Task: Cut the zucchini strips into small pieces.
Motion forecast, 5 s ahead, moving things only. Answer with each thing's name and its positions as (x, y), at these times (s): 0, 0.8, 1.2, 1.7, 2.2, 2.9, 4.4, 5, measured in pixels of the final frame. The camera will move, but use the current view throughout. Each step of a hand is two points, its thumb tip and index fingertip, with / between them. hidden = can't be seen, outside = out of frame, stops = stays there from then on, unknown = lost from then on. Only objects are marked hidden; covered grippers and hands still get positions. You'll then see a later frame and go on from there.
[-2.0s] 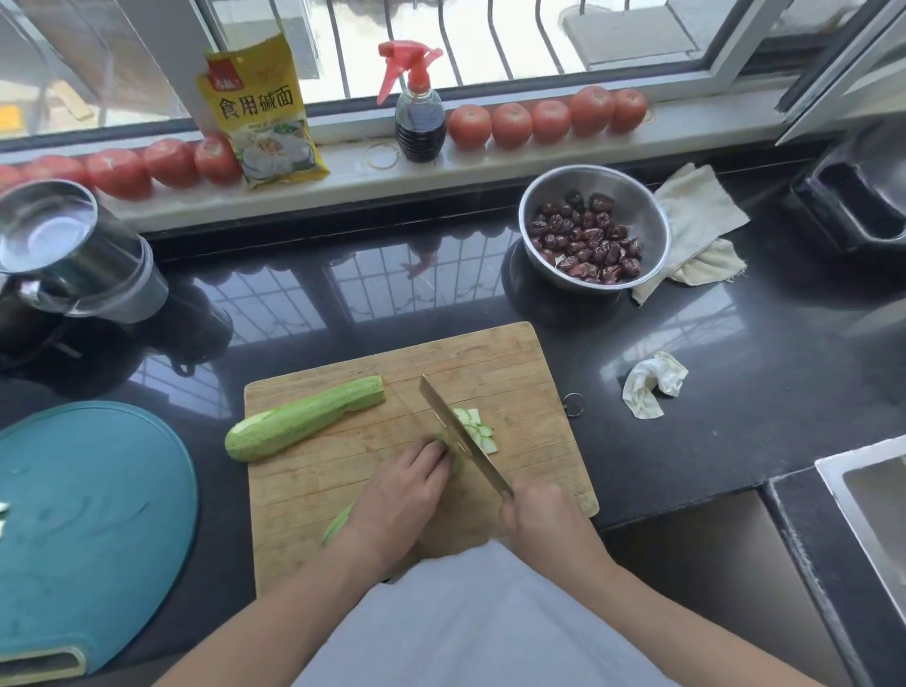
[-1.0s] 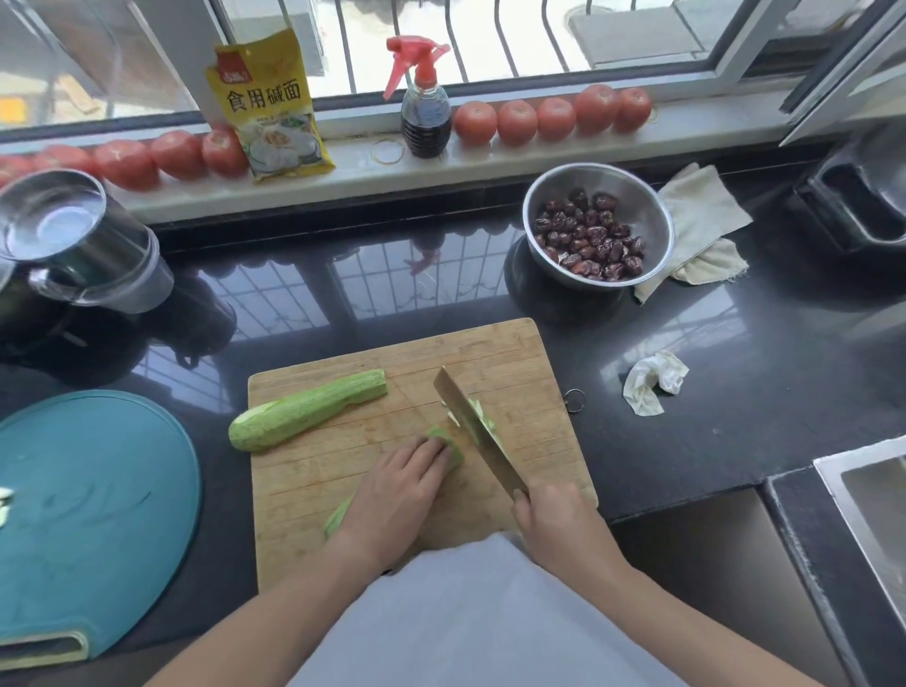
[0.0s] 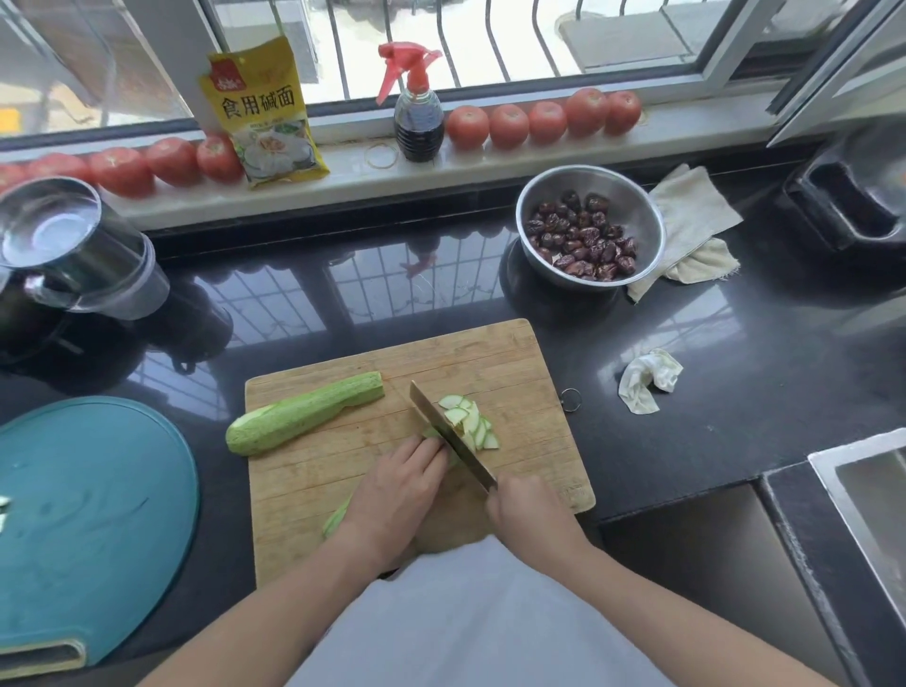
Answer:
kitchen cleaver: (452, 435) (452, 442) (464, 455) (442, 431) (464, 461) (461, 457) (434, 431) (438, 450)
right hand: (503, 495)/(510, 516) (504, 506)/(509, 523) (516, 516)/(527, 535) (491, 490)/(495, 512) (517, 522)/(523, 536) (508, 516)/(523, 538) (477, 490)/(487, 512) (491, 502)/(494, 515)

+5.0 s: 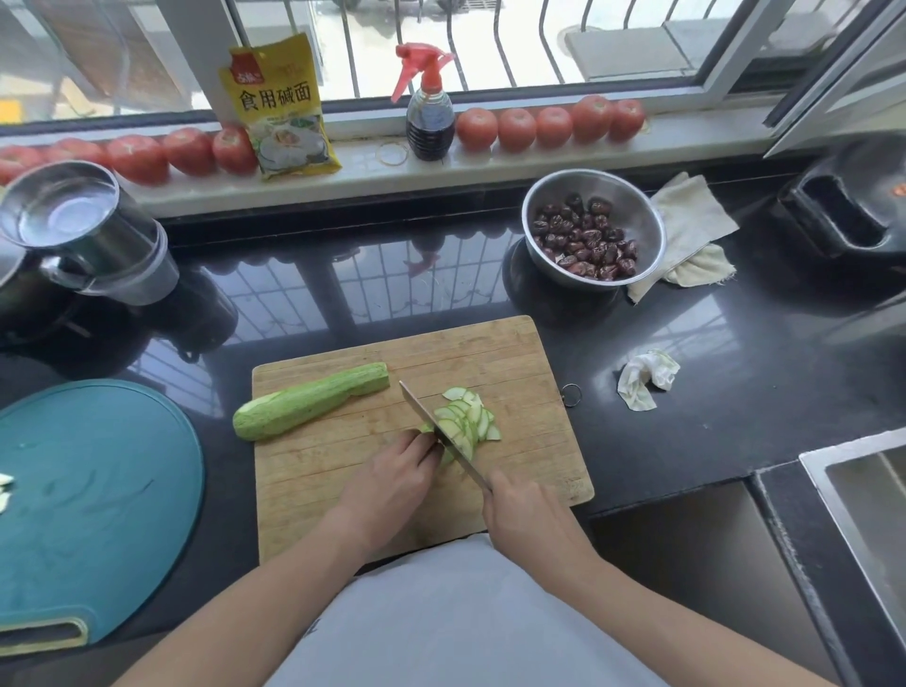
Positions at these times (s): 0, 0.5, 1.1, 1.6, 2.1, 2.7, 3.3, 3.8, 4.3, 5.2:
kitchen cleaver: (444, 436) (428, 417) (451, 441) (452, 433) (444, 440) (452, 449) (448, 431) (448, 449) (446, 423) (450, 424)
left hand: (413, 477)/(437, 449) (412, 473)/(433, 453) (408, 474)/(432, 452) (405, 482)/(426, 461) (411, 475)/(435, 454) (408, 489)/(428, 467) (405, 478)/(425, 462) (405, 495)/(427, 468) stops
right hand: (495, 487)/(498, 499) (477, 469)/(475, 476) (503, 498)/(502, 507) (489, 490)/(498, 501) (502, 502)/(495, 504) (496, 501)/(500, 507) (484, 487)/(492, 498) (503, 503)/(497, 508) (482, 477)/(488, 486) (483, 480)/(490, 492)

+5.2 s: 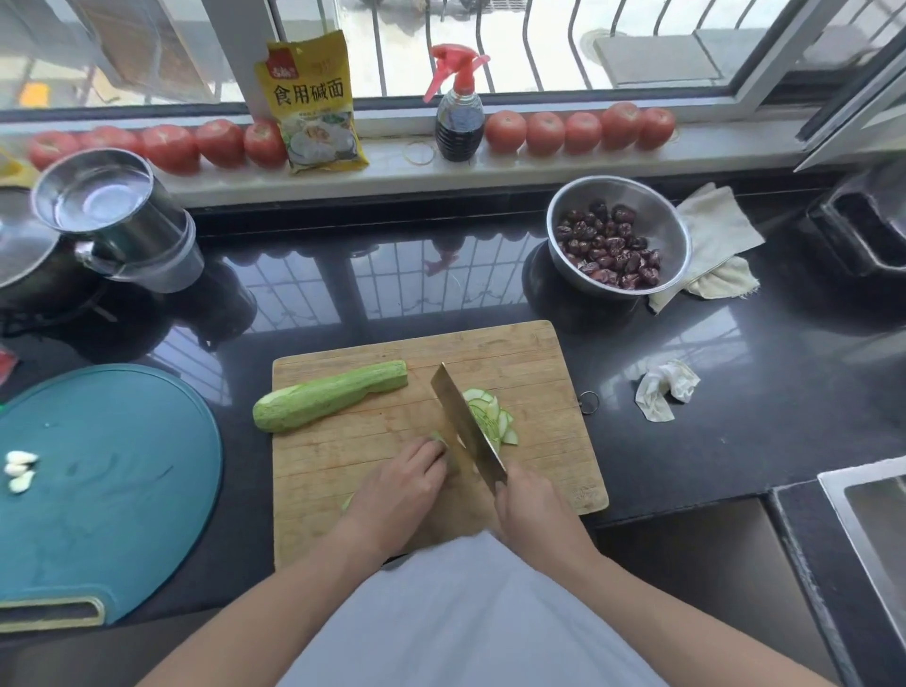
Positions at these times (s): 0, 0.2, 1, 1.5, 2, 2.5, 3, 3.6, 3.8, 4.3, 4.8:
kitchen cleaver: (469, 426) (462, 445) (458, 436) (455, 443) (458, 434) (442, 436) (449, 444) (440, 425) (449, 437) stops
right hand: (500, 484)/(507, 496) (501, 498)/(504, 510) (493, 493)/(499, 500) (498, 502)/(498, 507) (493, 492)/(501, 504) (491, 497)/(487, 501) (485, 501)/(493, 507) (479, 482)/(478, 489) (487, 494)/(493, 504) (498, 508)/(493, 512) (489, 502)/(492, 508)

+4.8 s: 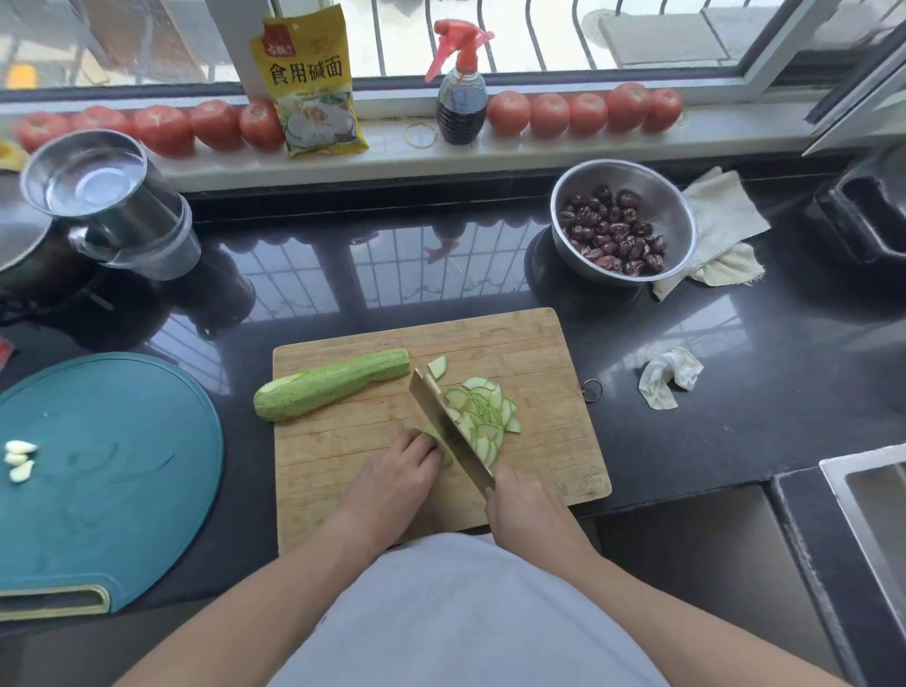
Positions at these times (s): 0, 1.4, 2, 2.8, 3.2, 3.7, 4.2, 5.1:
kitchen cleaver: (452, 431) (432, 418) (446, 444) (456, 428) (447, 440) (462, 443) (471, 397) (485, 391)
green zucchini strip: (409, 458) (403, 464) (403, 464) (416, 458) (417, 464) (405, 458) (439, 441) (457, 435)
pile of zucchini slices: (481, 415) (481, 415) (481, 415) (481, 415) (481, 415) (481, 415) (507, 388) (510, 389)
left hand: (409, 485)/(429, 468) (411, 484)/(429, 471) (403, 491)/(428, 463) (385, 528)/(425, 455) (385, 533)/(420, 468) (364, 529)/(411, 463) (398, 510)/(438, 456) (417, 483)/(446, 445)
right hand: (493, 490)/(496, 496) (478, 480)/(474, 482) (494, 502)/(492, 505) (490, 487)/(494, 494) (495, 492)/(498, 502) (507, 490)/(511, 503) (503, 446)/(509, 459) (522, 449)/(531, 466)

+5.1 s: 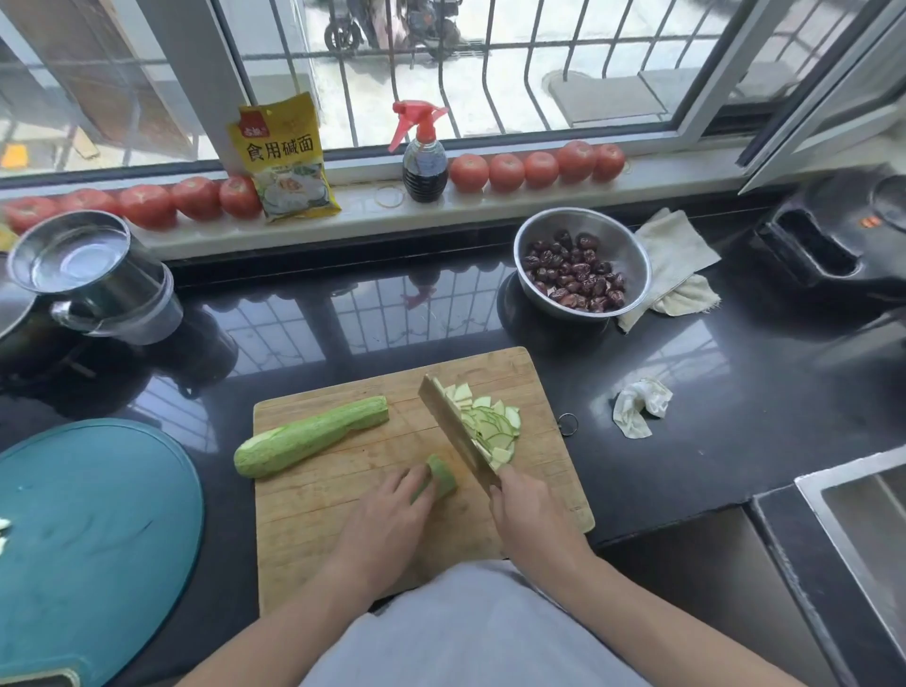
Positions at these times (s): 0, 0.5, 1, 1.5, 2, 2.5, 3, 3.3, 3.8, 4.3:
kitchen cleaver: (459, 433) (451, 463) (457, 471) (453, 449) (466, 465) (448, 469) (467, 455) (462, 466) (462, 468) (454, 466)
green zucchini strip: (436, 479) (432, 472) (431, 470) (427, 471) (433, 475) (387, 491) (440, 479) (442, 476) (434, 476) (433, 474)
left hand: (397, 531)/(426, 490) (413, 527)/(435, 483) (419, 511)/(440, 472) (421, 534)/(437, 486) (408, 531)/(434, 487) (336, 570)/(385, 504) (404, 532)/(438, 491) (405, 528)/(437, 493) (406, 518)/(441, 481) (398, 537)/(434, 500)
right hand: (498, 488)/(507, 505) (503, 519)/(503, 529) (510, 526)/(507, 533) (489, 504)/(493, 514) (506, 520)/(511, 532) (493, 513)/(497, 525) (507, 506)/(511, 517) (504, 515)/(510, 525) (507, 521)/(512, 529) (505, 523)/(500, 527)

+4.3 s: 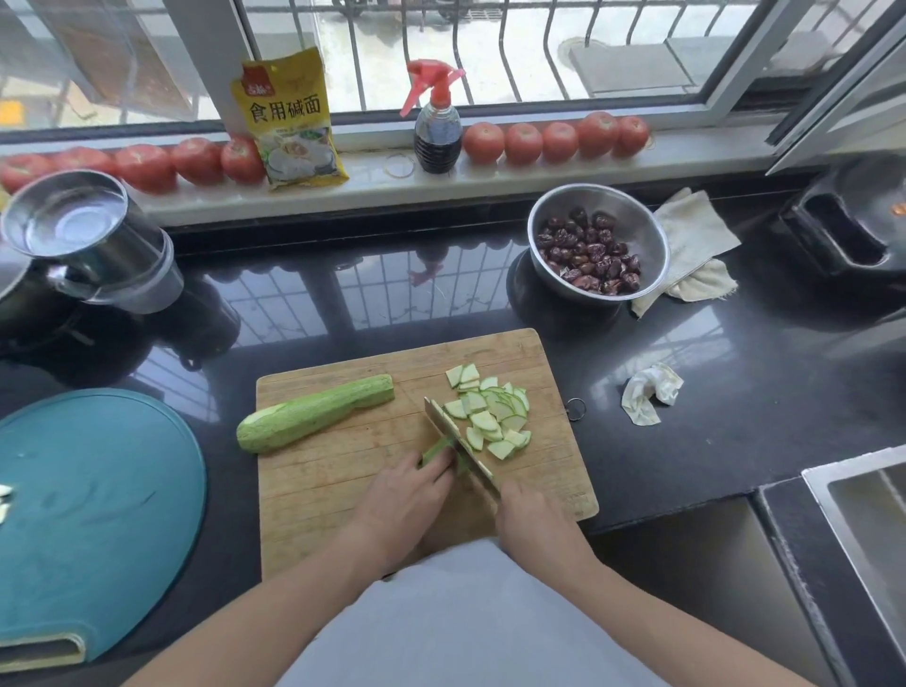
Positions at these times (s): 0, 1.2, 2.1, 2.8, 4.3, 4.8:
kitchen cleaver: (462, 448) (465, 426) (456, 423) (443, 421) (452, 449) (459, 444)
right hand: (512, 505)/(506, 510) (501, 481)/(509, 494) (494, 477)/(502, 490) (485, 472)/(486, 483) (500, 506)/(500, 509) (501, 497)/(506, 503)

